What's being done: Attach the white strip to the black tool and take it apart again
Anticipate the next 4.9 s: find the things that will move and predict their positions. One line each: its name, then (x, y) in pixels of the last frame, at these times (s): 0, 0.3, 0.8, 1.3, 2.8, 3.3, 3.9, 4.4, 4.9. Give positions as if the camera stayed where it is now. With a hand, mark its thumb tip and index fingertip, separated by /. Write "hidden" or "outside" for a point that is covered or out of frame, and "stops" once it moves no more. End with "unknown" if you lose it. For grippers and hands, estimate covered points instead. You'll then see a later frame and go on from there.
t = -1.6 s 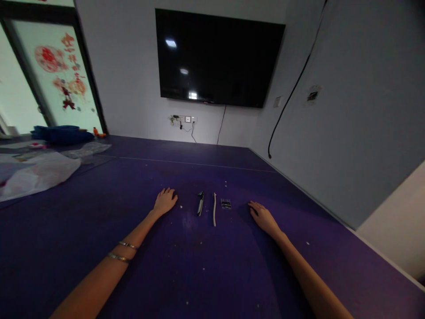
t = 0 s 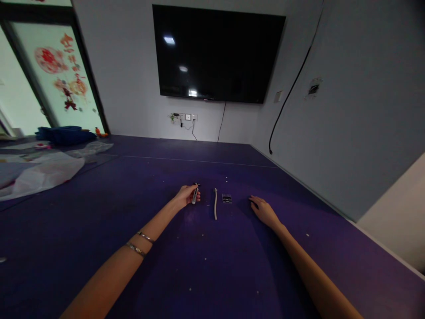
black and silver razor handle: (195, 194) (191, 198) (193, 201) (194, 201) (208, 187) (211, 187) (214, 191) stops
white toothbrush-like strip: (216, 204) (216, 204) (216, 204) (216, 204) (216, 204) (215, 205) (241, 175) (232, 185) (233, 182)
left hand: (198, 186)/(198, 190) (194, 191)/(196, 194) (196, 191)/(196, 198) (197, 193)/(196, 199) (213, 186)/(210, 184) (217, 189)/(212, 186) (218, 195)/(214, 189) stops
right hand: (252, 204)/(247, 199) (252, 204)/(248, 199) (252, 204)/(247, 199) (252, 204)/(248, 199) (244, 199)/(243, 198) (213, 202)/(218, 204) (249, 182)/(243, 178) (243, 188)/(236, 186) (244, 187)/(237, 183)

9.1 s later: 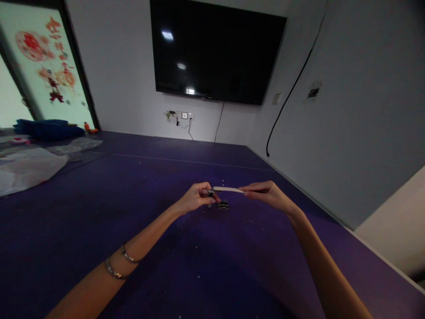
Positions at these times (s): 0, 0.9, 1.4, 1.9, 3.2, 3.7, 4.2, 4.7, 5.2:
black and silver razor handle: (211, 195) (211, 198) (211, 200) (210, 204) (208, 187) stops
white toothbrush-like strip: (234, 190) (229, 192) (230, 192) (235, 183) (234, 199) (230, 202) (225, 203) (223, 205) (225, 202)
left hand: (217, 202)/(211, 196) (218, 204)/(213, 198) (217, 205)/(211, 199) (218, 206)/(211, 200) (211, 188)/(213, 189) (212, 189)/(213, 189) (213, 191)/(214, 191) stops
right hand: (246, 195)/(238, 190) (244, 196)/(235, 191) (242, 196)/(234, 191) (247, 189)/(240, 183) (236, 208)/(232, 195) (231, 209)/(228, 197) (226, 210)/(225, 198) stops

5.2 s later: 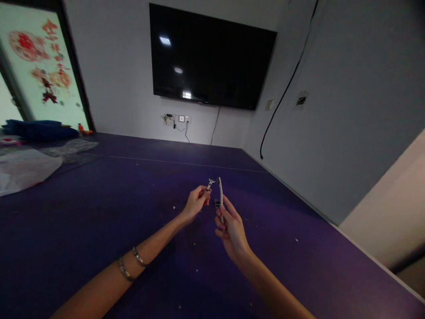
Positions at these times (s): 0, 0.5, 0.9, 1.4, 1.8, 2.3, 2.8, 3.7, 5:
white toothbrush-like strip: (221, 200) (221, 203) (221, 206) (221, 210) (245, 176) (229, 181) (227, 186) (226, 187) (226, 190)
left hand: (211, 191)/(211, 192) (211, 191)/(213, 192) (211, 190)/(213, 192) (208, 188)/(211, 192) (205, 186)/(209, 188) (206, 187)/(206, 194) (209, 189)/(209, 197) (210, 190)/(208, 198) (210, 191)/(211, 202)
right hand: (220, 209)/(220, 197) (221, 211)/(221, 199) (222, 213)/(221, 200) (223, 217)/(222, 204) (242, 183)/(241, 175) (233, 182)/(231, 191) (231, 187)/(230, 195) (231, 187)/(230, 196) (229, 190)/(229, 198)

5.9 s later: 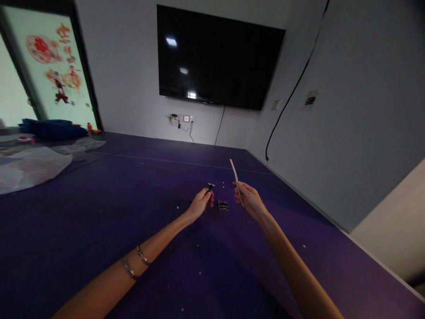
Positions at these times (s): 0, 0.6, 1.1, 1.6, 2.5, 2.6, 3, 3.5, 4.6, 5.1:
white toothbrush-like strip: (236, 181) (215, 206) (214, 209) (218, 202) (218, 209) (221, 204) (222, 203) (219, 206) (238, 184) (232, 194)
right hand: (238, 183)/(234, 186) (216, 210)/(212, 213) (216, 212)/(211, 216) (217, 211)/(213, 215) (220, 213)/(217, 216) (221, 213)/(218, 215) (221, 211)/(218, 214) (220, 212)/(216, 215) (238, 189)/(235, 189) (235, 196)/(233, 199)

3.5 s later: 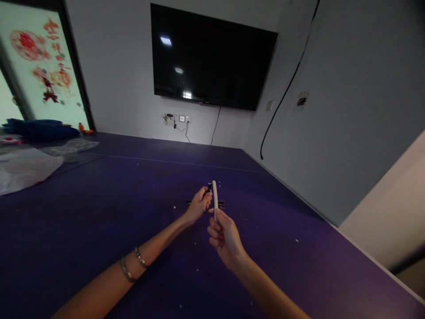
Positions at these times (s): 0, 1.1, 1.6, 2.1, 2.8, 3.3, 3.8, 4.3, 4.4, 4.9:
black and silver razor handle: (207, 192) (207, 190) (207, 193) (208, 193) (208, 194) (206, 206) (207, 210) stops
white toothbrush-like strip: (216, 204) (233, 183) (228, 192) (227, 190) (230, 196) (223, 188) (219, 193) stops
left hand: (212, 193)/(211, 196) (211, 192)/(215, 192) (212, 194)/(216, 194) (212, 194)/(217, 193) (211, 194)/(213, 195) (209, 198)/(211, 201) (210, 203)/(212, 205) stops
right hand: (216, 210)/(213, 213) (234, 187)/(231, 187) (231, 194)/(229, 198) (229, 193)/(226, 195) (232, 196)/(229, 197) (226, 189)/(224, 190) (221, 193)/(220, 195) stops

